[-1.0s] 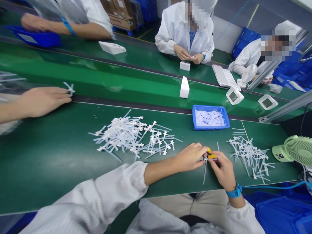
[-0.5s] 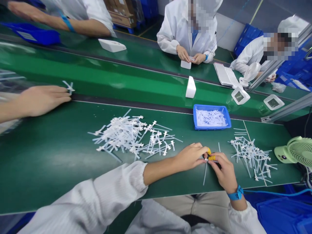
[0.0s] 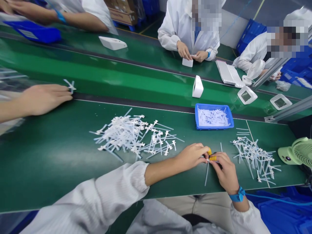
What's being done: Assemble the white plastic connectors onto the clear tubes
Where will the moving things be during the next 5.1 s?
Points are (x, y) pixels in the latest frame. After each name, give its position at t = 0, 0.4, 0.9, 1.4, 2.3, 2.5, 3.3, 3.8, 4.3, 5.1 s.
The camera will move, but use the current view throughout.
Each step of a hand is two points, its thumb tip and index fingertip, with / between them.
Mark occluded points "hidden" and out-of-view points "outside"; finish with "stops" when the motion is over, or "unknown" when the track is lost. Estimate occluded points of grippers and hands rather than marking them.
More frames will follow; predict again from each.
white connector with clear tubes: (208, 161) (208, 161) (208, 162) (209, 161) (210, 160) (211, 161) (212, 158) (212, 164) (213, 166) (215, 149)
left hand: (208, 161)/(208, 157) (208, 161)/(208, 157) (209, 160)/(209, 157) (209, 159)/(208, 156) (209, 159)/(213, 153) (210, 161)/(213, 152) (210, 157)/(210, 158) (210, 161)/(211, 163) (211, 165)/(211, 166) (218, 151)/(216, 151)
right hand: (212, 161)/(208, 162) (211, 160)/(208, 163) (209, 160)/(209, 162) (210, 159)/(212, 165) (211, 159)/(213, 164) (212, 158)/(213, 163) (226, 159)/(219, 158) (217, 163)/(215, 161) (214, 166)/(213, 165) (212, 161)/(209, 161)

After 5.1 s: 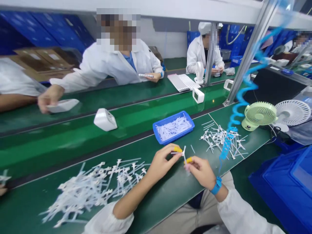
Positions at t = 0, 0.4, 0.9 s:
left hand: (183, 154)/(183, 155) (188, 141)/(189, 133) (141, 165)/(144, 162)
right hand: (185, 166)/(184, 166) (188, 166)/(183, 168) (188, 162)/(185, 154)

